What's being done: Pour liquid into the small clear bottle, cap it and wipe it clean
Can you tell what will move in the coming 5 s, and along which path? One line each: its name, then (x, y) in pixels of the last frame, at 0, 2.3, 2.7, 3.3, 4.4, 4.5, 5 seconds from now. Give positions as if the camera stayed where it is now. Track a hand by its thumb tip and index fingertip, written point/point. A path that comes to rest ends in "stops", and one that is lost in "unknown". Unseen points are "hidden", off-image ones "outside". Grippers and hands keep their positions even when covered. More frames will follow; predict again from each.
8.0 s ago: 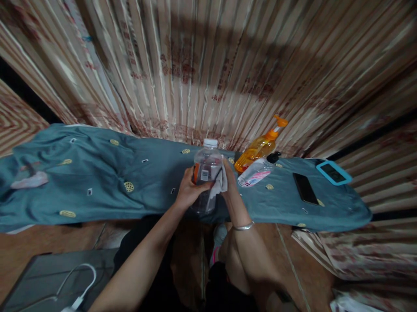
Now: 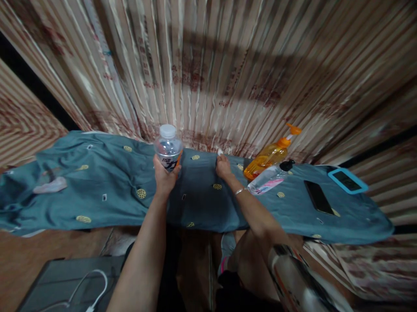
white wipe cloth: (220, 153) (226, 196) (231, 198) (214, 197) (221, 203) stops
right hand: (219, 165)/(216, 158) (231, 212)/(224, 196) (232, 212)/(232, 195) (215, 218)/(216, 201) (314, 205)/(332, 211) stops

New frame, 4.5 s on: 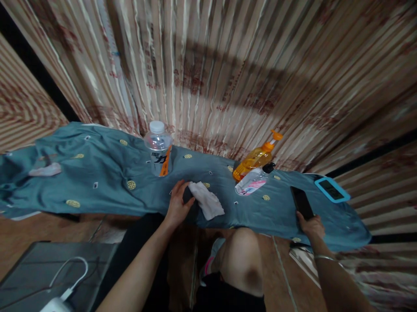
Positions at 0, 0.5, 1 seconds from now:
black smartphone: (302, 204) (300, 206) (286, 249)
left hand: (192, 197)/(190, 183) (194, 198)/(191, 183) (201, 205)/(201, 195)
right hand: (297, 211)/(313, 217) (294, 211)/(312, 217) (299, 269)/(284, 269)

